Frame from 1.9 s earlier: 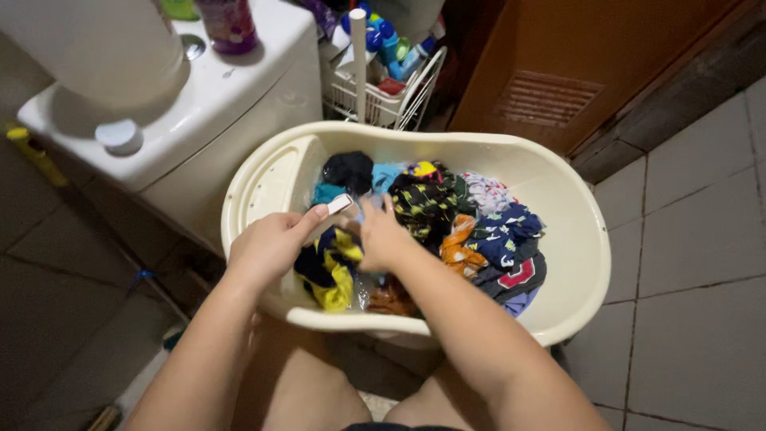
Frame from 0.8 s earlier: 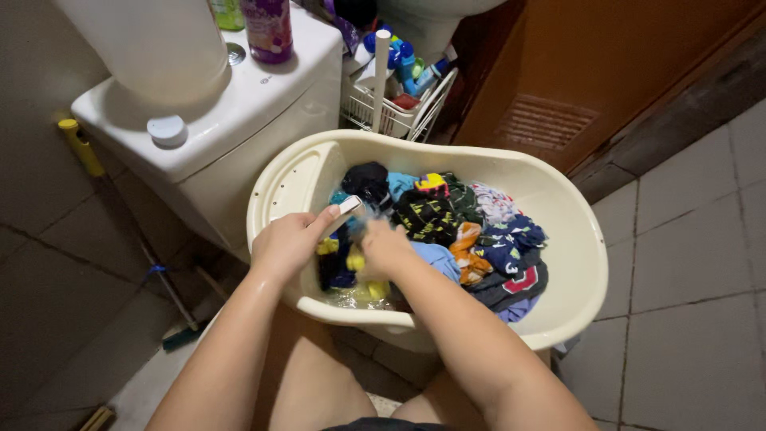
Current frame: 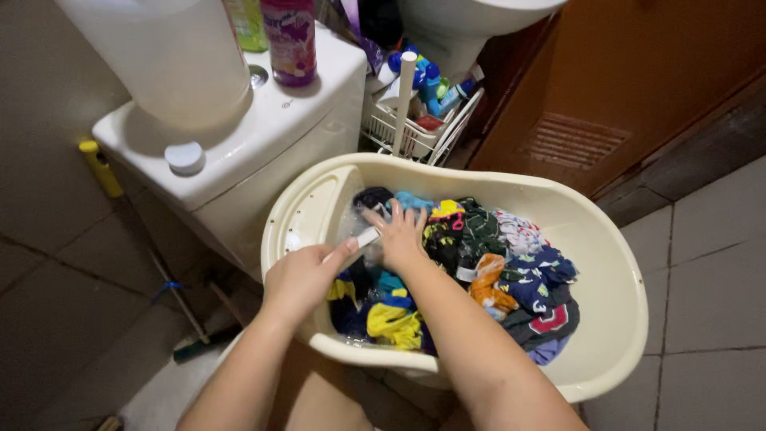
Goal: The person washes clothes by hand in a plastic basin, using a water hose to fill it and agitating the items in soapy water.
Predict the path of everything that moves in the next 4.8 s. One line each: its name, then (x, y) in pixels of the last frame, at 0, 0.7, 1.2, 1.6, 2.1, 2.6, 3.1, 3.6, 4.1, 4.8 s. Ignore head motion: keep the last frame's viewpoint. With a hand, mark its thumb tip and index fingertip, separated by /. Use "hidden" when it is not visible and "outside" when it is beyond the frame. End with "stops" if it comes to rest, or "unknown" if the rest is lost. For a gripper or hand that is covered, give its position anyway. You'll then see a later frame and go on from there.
white hose sprayer: (360, 243) (359, 242) (354, 225) (358, 235) (356, 235) (359, 241) (360, 236) (363, 241) (364, 236) (361, 245)
black garment: (373, 200) (373, 200) (397, 209) (465, 172) (449, 245) (478, 245) stops
turquoise garment: (410, 202) (399, 272) (399, 272) (399, 272) (399, 272) (410, 210) (404, 275) (394, 271) (377, 227) (377, 227)
small red garment: hidden hidden hidden hidden hidden hidden (406, 231) (385, 207) stops
left hand: (352, 246)/(336, 268) (350, 243)/(331, 273) (338, 234)/(336, 259) (350, 241)/(338, 271) (344, 238)/(338, 270) (349, 244)/(336, 275) (350, 239)/(342, 266) (352, 244)/(340, 273) (354, 240)/(339, 272) (350, 248)/(337, 274)
right hand: (375, 259)/(372, 222) (438, 209)/(440, 189) (416, 172)/(422, 177) (579, 37)/(541, 42) (533, 172)/(547, 172) (364, 262)/(367, 227) (411, 249)/(418, 221) (406, 251)/(420, 191) (398, 256)/(397, 229) (382, 289)/(375, 251)

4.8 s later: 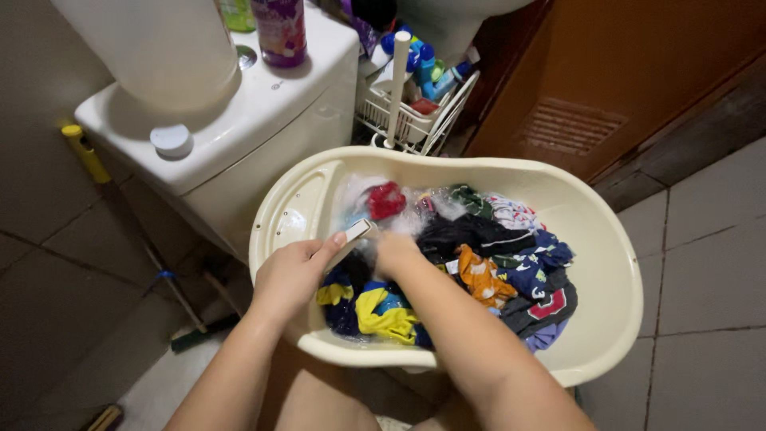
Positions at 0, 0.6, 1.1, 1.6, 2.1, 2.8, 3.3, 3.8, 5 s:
white hose sprayer: (352, 236) (353, 235) (346, 225) stops
turquoise garment: (358, 220) (358, 220) (358, 220) (373, 228) (379, 232) (350, 215) stops
small red garment: (384, 200) (379, 196) (446, 149) (385, 268) (385, 268) (385, 268) hidden hidden hidden
left hand: (340, 239)/(329, 266) (342, 240)/(326, 273) (336, 230)/(330, 254) (335, 229)/(330, 251) (335, 227)/(327, 250) (334, 227)/(330, 250) (334, 224)/(327, 248) (341, 225)/(330, 251) (335, 226)/(334, 253)
right hand: (375, 279)/(368, 242) (383, 203)/(386, 193) (481, 129)/(473, 120) (364, 237)/(354, 210) (379, 222)/(396, 208) (375, 262)/(379, 210) (381, 253)/(377, 228) (400, 300)/(382, 248) (391, 208)/(394, 213)

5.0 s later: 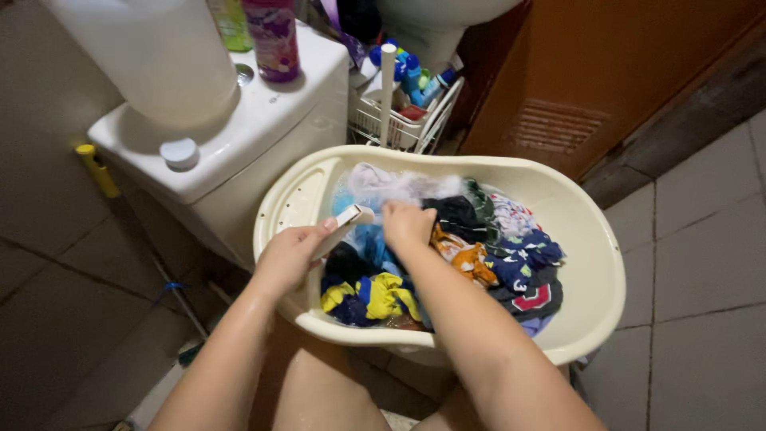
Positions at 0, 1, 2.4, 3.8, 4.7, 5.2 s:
white hose sprayer: (343, 221) (339, 222) (338, 222) (441, 271) (437, 283) (437, 284)
bright blue garment: (376, 245) (422, 183) (379, 198) (379, 198) (379, 198) (381, 217)
left hand: (331, 223)/(332, 250) (327, 226)/(324, 259) (322, 225)/(332, 245) (438, 253)/(417, 269) (423, 278)/(425, 237) (418, 272)/(409, 250)
right hand: (386, 207)/(389, 212) (492, 101)/(473, 118) (388, 263)/(380, 247) (450, 290)/(446, 250) (460, 245)/(450, 267) (461, 245)/(449, 265)

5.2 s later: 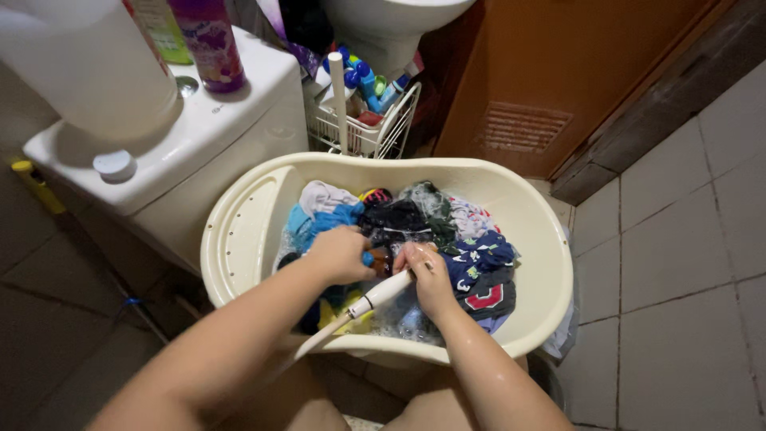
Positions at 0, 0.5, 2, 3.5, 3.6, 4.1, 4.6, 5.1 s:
white hose sprayer: (388, 289) (393, 287) (396, 280) (403, 276) (404, 273) (402, 275) (439, 286) (452, 283)
black garment: (395, 221) (395, 221) (395, 221) (408, 202) (408, 214) (402, 206) (397, 198) (397, 198)
orange and white garment: (411, 247) (411, 247) (411, 247) (411, 247) (411, 247) (411, 247) (411, 247) (436, 224)
left hand: (372, 277)/(365, 256) (370, 272)/(396, 224) (369, 266)/(392, 234) (399, 255)/(409, 209) (391, 259)/(404, 219) (394, 242)/(393, 207) (425, 278)/(460, 241) (426, 248)/(421, 216)
right hand: (409, 248)/(400, 269) (416, 244)/(407, 269) (421, 234)/(414, 259) (433, 231)/(418, 255) (431, 231)/(418, 255) (431, 232)/(418, 257) (481, 239)/(459, 264) (498, 240)/(473, 265)

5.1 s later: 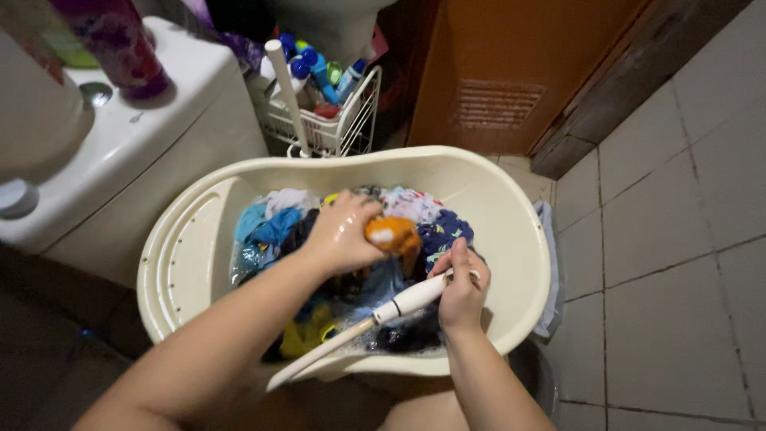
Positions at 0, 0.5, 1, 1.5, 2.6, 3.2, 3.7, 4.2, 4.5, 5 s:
white garment with red and blue print: (412, 204) (412, 204) (412, 204) (412, 204) (404, 190) (407, 263) (384, 231) (375, 177) (356, 280) (376, 283)
navy patterned garment: (444, 232) (444, 232) (442, 228) (416, 233) hidden (428, 231) (428, 231) hidden hidden hidden
pale green garment: hidden hidden hidden hidden hidden (409, 189) (409, 189) (433, 204) (416, 219) (416, 219)
pale aqua garment: hidden hidden hidden hidden hidden hidden hidden hidden (367, 228) (401, 236)
left hand: (389, 257)/(380, 221) (376, 251)/(382, 207) (409, 269)/(454, 234) (411, 262)/(410, 223) (398, 211)/(390, 179) (383, 290)/(408, 225) (400, 248)/(381, 218) (386, 175)/(376, 146) (339, 277)/(340, 272) (388, 276)/(406, 215)

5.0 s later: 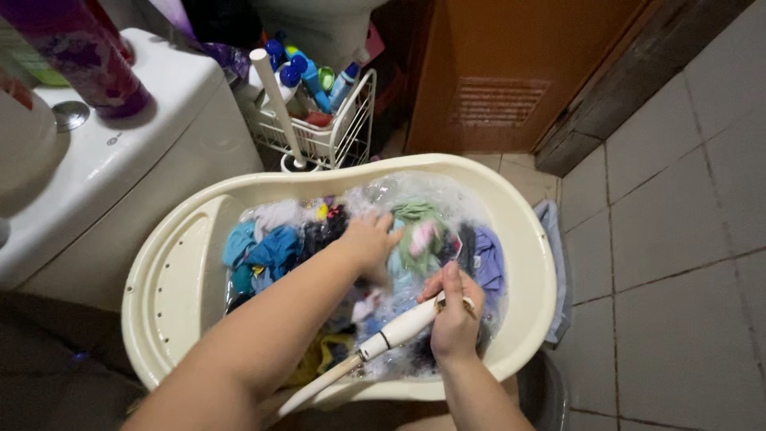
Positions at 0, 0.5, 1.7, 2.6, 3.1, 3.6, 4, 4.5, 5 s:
white hose sprayer: (407, 324) (404, 327) (407, 324) (395, 313) (326, 282) (356, 282) (366, 253) stops
pale green garment: (416, 227) (383, 220) (357, 211) stops
pale aqua garment: (396, 251) (378, 245) (451, 235) (392, 227) (392, 227) (392, 227) (393, 227) (376, 232) (367, 236)
left hand: (384, 294)/(401, 229) (378, 269)/(376, 224) (417, 283)/(457, 242) (403, 278)/(408, 252) (309, 312)/(317, 273) (337, 305)/(350, 271) (355, 274)/(360, 245) stops
right hand: (456, 267)/(433, 293) (453, 270)/(431, 297) (456, 268)/(431, 294) (432, 257)/(418, 282) (383, 289)/(384, 253) (384, 272)/(403, 251) (379, 277)/(415, 211) (383, 266)/(407, 225) (384, 259)/(404, 223)

